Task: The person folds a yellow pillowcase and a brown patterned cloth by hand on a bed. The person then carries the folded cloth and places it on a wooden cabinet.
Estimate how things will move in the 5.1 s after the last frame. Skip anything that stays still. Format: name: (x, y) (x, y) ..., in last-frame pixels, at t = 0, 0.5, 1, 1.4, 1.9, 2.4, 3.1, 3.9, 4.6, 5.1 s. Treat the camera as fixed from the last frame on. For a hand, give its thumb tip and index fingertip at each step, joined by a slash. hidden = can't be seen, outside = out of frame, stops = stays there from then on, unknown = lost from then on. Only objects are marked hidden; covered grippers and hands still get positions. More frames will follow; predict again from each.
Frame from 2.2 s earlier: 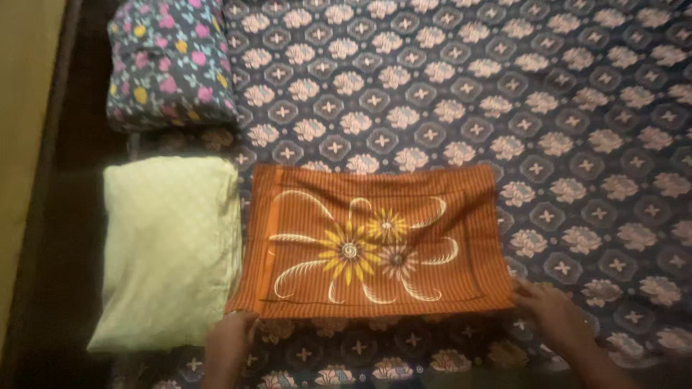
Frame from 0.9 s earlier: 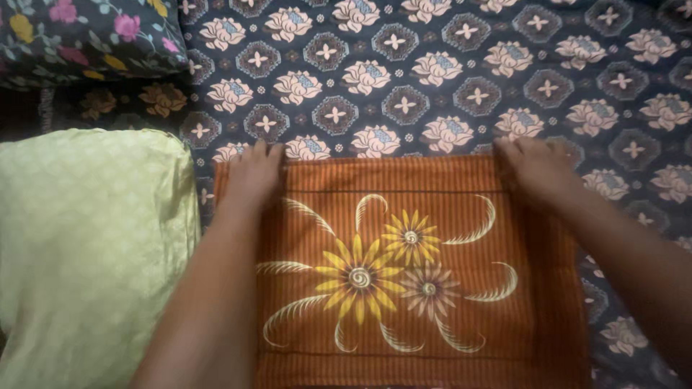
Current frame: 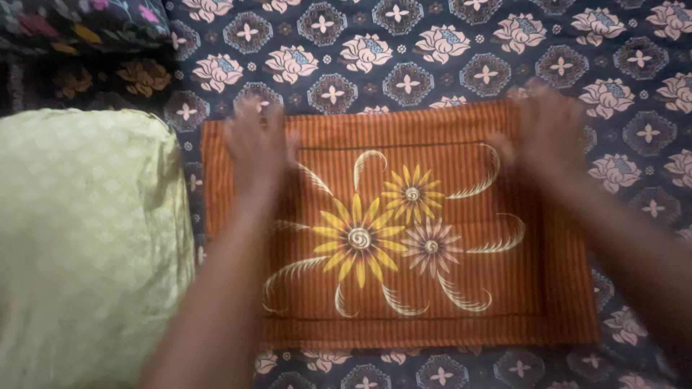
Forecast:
brown striped floral cloth: (395, 227) (391, 227) (392, 231) (392, 233) (394, 235) (393, 233) (390, 228) (392, 235) (402, 219) (405, 193)
left hand: (294, 138)/(278, 113) (278, 227)/(251, 197) (246, 249)/(204, 228) (257, 201)/(203, 170) (205, 173)/(178, 155) (342, 349)/(340, 285) (253, 347)/(274, 303) (218, 371)/(234, 341) (210, 257)/(213, 247) (216, 160)/(211, 156)
right hand: (493, 142)/(516, 92) (475, 249)/(495, 204) (501, 251)/(527, 214) (501, 254)/(527, 214) (499, 255)/(526, 216) (442, 339)/(438, 278) (535, 337)/(528, 294) (604, 336)/(567, 296) (610, 248)/(598, 242) (598, 170)/(596, 163)

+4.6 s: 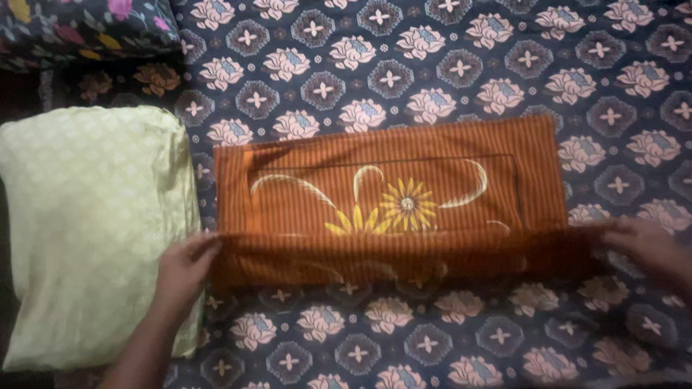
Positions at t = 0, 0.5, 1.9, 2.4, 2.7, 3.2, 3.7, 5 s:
brown striped floral cloth: (395, 211) (397, 186) (392, 175) (393, 177) (393, 177) (407, 208) (395, 198) (398, 200)
left hand: (217, 245)/(219, 236) (223, 157)/(218, 154) (318, 212)/(295, 175) (237, 193)/(199, 192) (232, 193)/(225, 204) (243, 223)/(229, 225) (357, 175)/(347, 146) (346, 153)/(334, 150)
right hand: (596, 237)/(586, 232) (579, 162)/(578, 156) (451, 199)/(460, 157) (530, 191)/(588, 173) (554, 197)/(563, 207) (581, 233)/(588, 223) (518, 174)/(521, 141) (519, 137)/(525, 137)

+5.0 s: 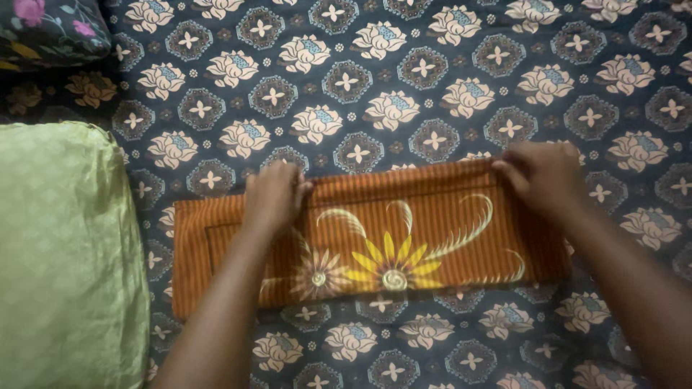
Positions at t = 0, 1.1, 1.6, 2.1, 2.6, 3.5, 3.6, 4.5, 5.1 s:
brown striped floral cloth: (370, 236) (358, 235) (335, 242) (329, 240) (329, 240) (305, 250) (304, 250) (294, 251) (301, 248)
left hand: (310, 186)/(298, 182) (413, 235)/(395, 197) (451, 220)/(440, 207) (389, 207)/(373, 193) (433, 227)/(402, 190) (384, 224)/(373, 206) (369, 228)/(359, 211) (375, 232)/(358, 195) (383, 250)/(354, 212)
right hand: (495, 164)/(502, 162) (524, 219)/(547, 206) (457, 259)/(459, 233) (450, 254)/(469, 219) (450, 231)/(468, 206) (385, 279)/(384, 242) (375, 288)/(372, 254) (378, 255)/(387, 215) (394, 240)/(405, 218)

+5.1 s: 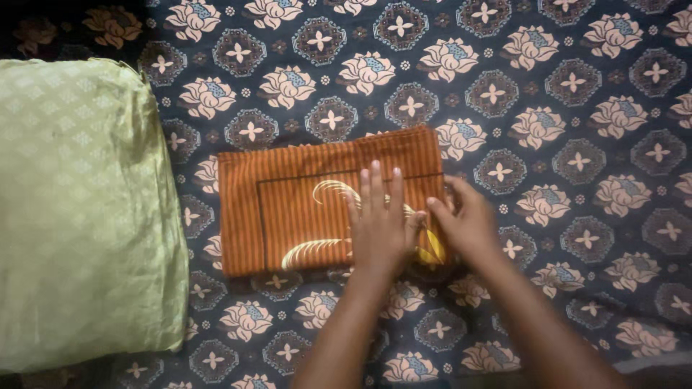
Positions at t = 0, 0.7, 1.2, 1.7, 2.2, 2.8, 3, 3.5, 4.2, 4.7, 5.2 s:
brown striped floral cloth: (333, 205) (398, 214) (371, 215) (367, 217) (366, 218) (334, 221) (321, 221) (322, 220) (322, 211) (319, 195) (321, 213)
left hand: (423, 209)/(393, 169) (480, 212)/(451, 173) (383, 193)/(377, 177) (409, 211)/(391, 173) (418, 218)/(402, 176) (325, 209)/(321, 188) (308, 212)/(288, 187) (356, 223)/(311, 182) (350, 209)/(308, 178) (344, 207)/(301, 182) (313, 258)/(285, 274)
right hand: (431, 201)/(442, 180) (493, 219)/(506, 189) (405, 242)/(409, 210) (412, 238)/(440, 191) (412, 230)/(429, 199) (343, 285)/(338, 219) (331, 284)/(324, 239) (394, 273)/(389, 248) (388, 244)/(386, 229) (398, 241)/(397, 229) (362, 220)/(363, 212)

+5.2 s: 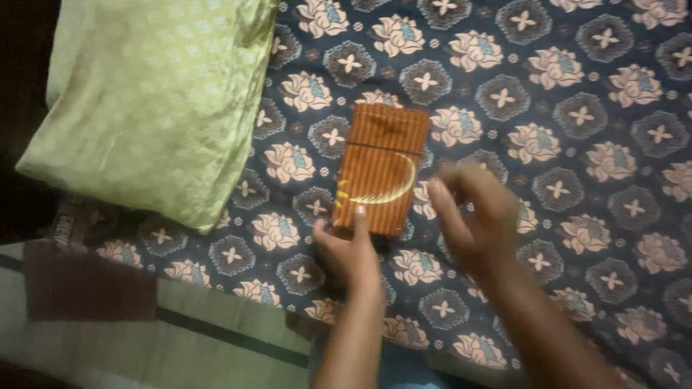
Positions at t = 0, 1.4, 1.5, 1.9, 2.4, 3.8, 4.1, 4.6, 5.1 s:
brown striped floral cloth: (381, 170) (363, 193) (352, 196) (262, 225) (71, 312) hidden hidden hidden hidden
left hand: (360, 209)/(324, 216) (324, 229)/(313, 188) (310, 231)/(293, 187) (157, 232)/(192, 206) outside unknown
right hand: (440, 181)/(442, 175) (428, 157)/(409, 166) (412, 173)/(405, 174) (341, 228)/(341, 188) (148, 273)/(182, 219) unknown

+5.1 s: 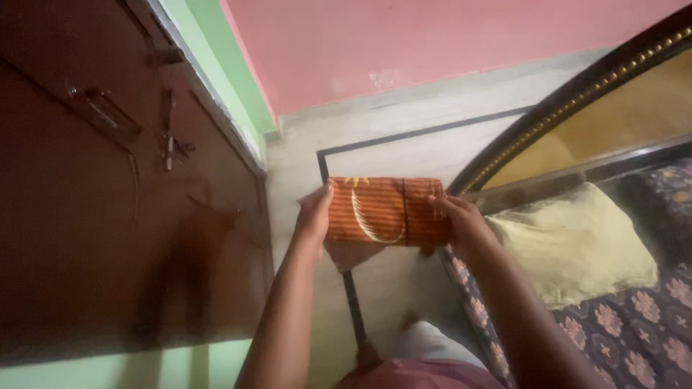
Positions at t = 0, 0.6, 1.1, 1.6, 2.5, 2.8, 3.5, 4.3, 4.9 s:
brown striped floral cloth: (385, 211) (399, 192) (420, 169) (469, 169) (583, 164) (610, 150) (678, 119) outside outside
left hand: (331, 183)/(339, 184) (349, 162)/(357, 177) (372, 135)/(379, 153) (426, 129)/(431, 145) (546, 125)/(542, 133) (576, 110)/(569, 120) (653, 71)/(644, 83) outside outside
right hand: (436, 196)/(424, 205) (456, 176)/(439, 185) (482, 154)/(464, 161) (531, 162)/(512, 173) (644, 175)/(635, 179) (676, 160)/(665, 164) outside outside outside

